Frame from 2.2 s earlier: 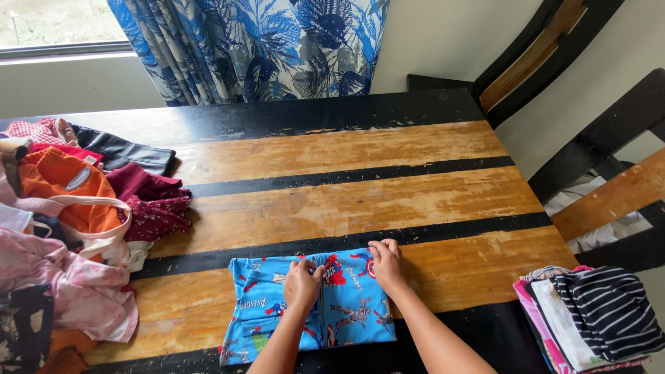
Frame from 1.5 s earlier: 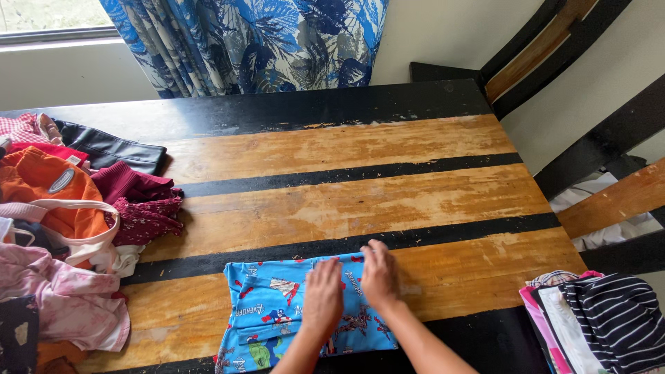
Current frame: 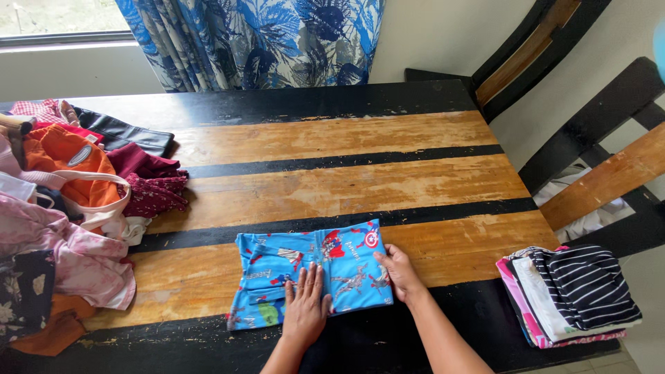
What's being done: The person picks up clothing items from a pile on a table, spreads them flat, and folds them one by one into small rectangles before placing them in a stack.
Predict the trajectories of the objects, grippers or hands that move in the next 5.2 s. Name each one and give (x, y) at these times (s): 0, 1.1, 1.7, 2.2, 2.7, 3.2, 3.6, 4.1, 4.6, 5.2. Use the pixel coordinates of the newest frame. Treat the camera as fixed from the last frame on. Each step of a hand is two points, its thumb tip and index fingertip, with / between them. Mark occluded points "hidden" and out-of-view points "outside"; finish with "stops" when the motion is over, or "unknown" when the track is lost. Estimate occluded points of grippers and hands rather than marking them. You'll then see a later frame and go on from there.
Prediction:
blue Avengers print shirt: (314, 275) (300, 277) (294, 281) (295, 283) (318, 292) (316, 288) (321, 223) (325, 256) stops
left hand: (328, 297)/(318, 269) (252, 271)/(273, 277) (269, 285)/(255, 263) (291, 289)/(279, 273) (281, 275)/(269, 257) (281, 273)/(275, 268) (283, 255)/(282, 249) (303, 275)/(307, 259) (321, 290)/(319, 261) (315, 311)/(316, 282)
right hand: (375, 253)/(374, 249) (270, 277)/(276, 257) (299, 280)/(301, 257) (311, 282)/(308, 249) (354, 249)/(363, 233) (340, 263)/(342, 253) (364, 241)/(363, 239) (345, 251)/(344, 245) (321, 286)/(323, 255) (331, 294)/(330, 269)

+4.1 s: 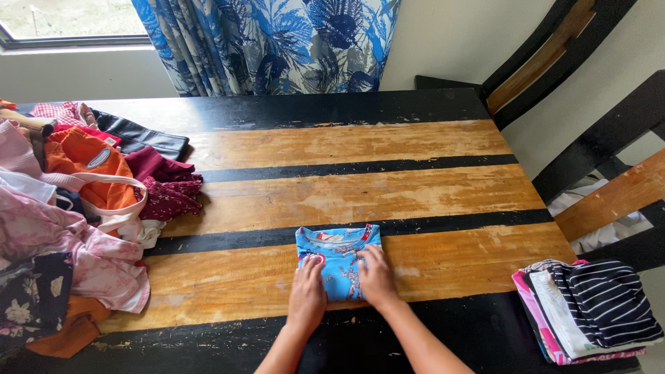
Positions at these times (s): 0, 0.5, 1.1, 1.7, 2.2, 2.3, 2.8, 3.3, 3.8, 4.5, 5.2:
blue Avengers print shirt: (340, 264) (338, 262) (337, 264) (337, 267) (351, 286) (361, 294) (500, 281) outside (645, 301) (651, 302) (658, 303)
left hand: (317, 282)/(321, 267) (336, 298)/(333, 269) (330, 320)/(330, 290) (314, 286)/(298, 280) (321, 295)/(324, 289) (324, 291)/(338, 297) (454, 303)/(457, 280) (624, 323)/(610, 281) (618, 330)/(595, 290) (607, 335)/(570, 292) (596, 358)/(550, 307)
right hand: (360, 260)/(358, 253) (335, 294)/(337, 263) (345, 303)/(344, 278) (363, 275)/(379, 272) (382, 284)/(377, 280) (391, 292)/(383, 284) (525, 285)/(505, 253) outside (648, 300)/(638, 283) (594, 303)/(602, 266) (590, 299)/(605, 259)

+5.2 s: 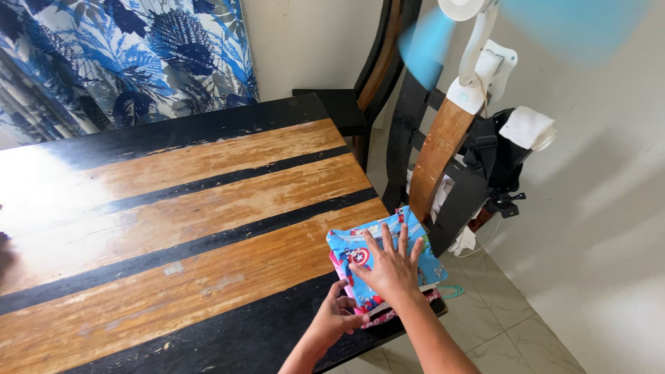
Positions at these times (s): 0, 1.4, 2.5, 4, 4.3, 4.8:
pink floral top: outside outside outside (32, 312) (11, 326) (88, 321)
left hand: (366, 319)/(346, 281) (112, 373)/(120, 364) outside outside outside (40, 336)/(53, 330)
right hand: (352, 267)/(365, 229) (126, 367)/(133, 351) outside (92, 271)/(74, 273) (96, 281)/(88, 283) (152, 282)/(149, 284)

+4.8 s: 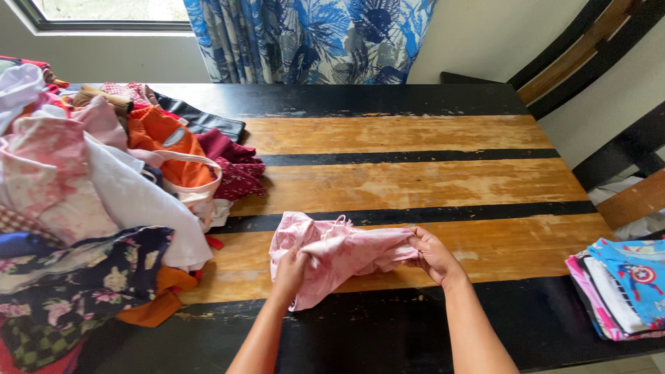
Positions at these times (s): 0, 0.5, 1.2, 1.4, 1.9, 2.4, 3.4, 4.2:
pink floral top: (338, 255) (410, 264) (405, 258) (399, 255) (390, 263) (393, 262) (446, 251) (397, 236)
left hand: (305, 257)/(307, 254) (346, 244)/(351, 236) (333, 240)/(344, 233) (335, 243)/(363, 247) (315, 254)/(325, 239) (324, 273)/(319, 253) (322, 195)/(332, 180) (331, 184)/(320, 176)
right hand: (407, 236)/(400, 237) (473, 234)/(469, 230) (466, 242)/(457, 231) (461, 244)/(456, 227) (461, 238)/(459, 237) (455, 236)/(449, 226) (515, 178)/(511, 178) (443, 182)/(449, 166)

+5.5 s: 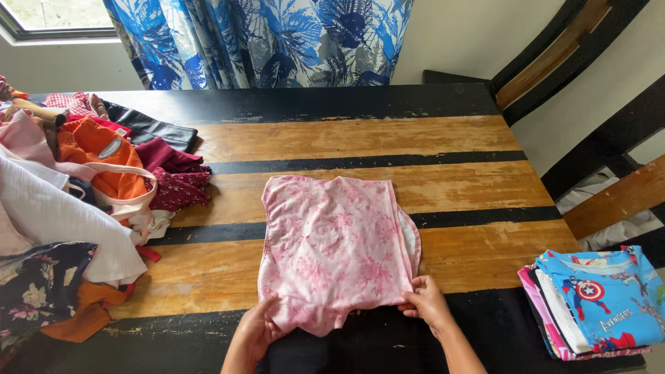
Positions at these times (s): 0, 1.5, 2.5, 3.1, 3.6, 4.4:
pink floral top: (335, 249) (337, 257) (339, 240) (341, 264) stops
left hand: (272, 292)/(282, 297) (285, 331)/(288, 326) (274, 266)/(270, 278) (269, 288)/(259, 289) (320, 303)/(302, 277) (288, 276)/(305, 260)
right hand: (403, 290)/(410, 284) (407, 310)/(404, 309) (394, 258)/(397, 259) (396, 279)/(406, 276) (359, 296)/(373, 269) (336, 285)/(343, 276)

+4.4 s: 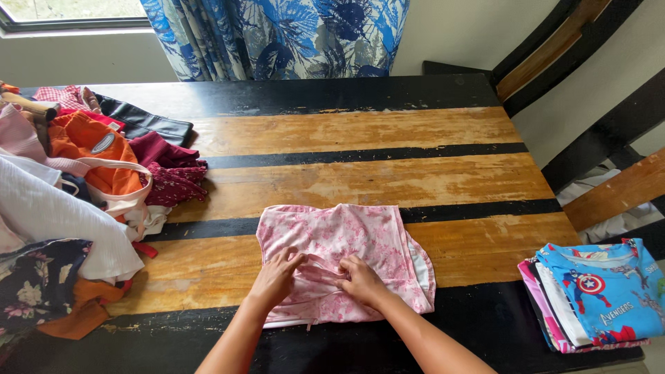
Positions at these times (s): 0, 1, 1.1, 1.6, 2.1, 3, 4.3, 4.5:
pink floral top: (341, 265) (341, 262) (342, 265) (338, 266) (340, 267) (342, 282) stops
left hand: (287, 274)/(304, 257) (321, 281)/(313, 255) (318, 277)/(307, 250) (282, 229)/(274, 215) (281, 207)/(272, 228) (270, 272)/(278, 275) (259, 251)/(268, 249) (266, 249)/(272, 251)
right hand: (336, 283)/(343, 274) (329, 288)/(325, 266) (327, 291)/(326, 266) (385, 227)/(379, 213) (382, 218)/(383, 214) (408, 269)/(401, 264) (409, 255)/(403, 239) (406, 255)/(403, 240)

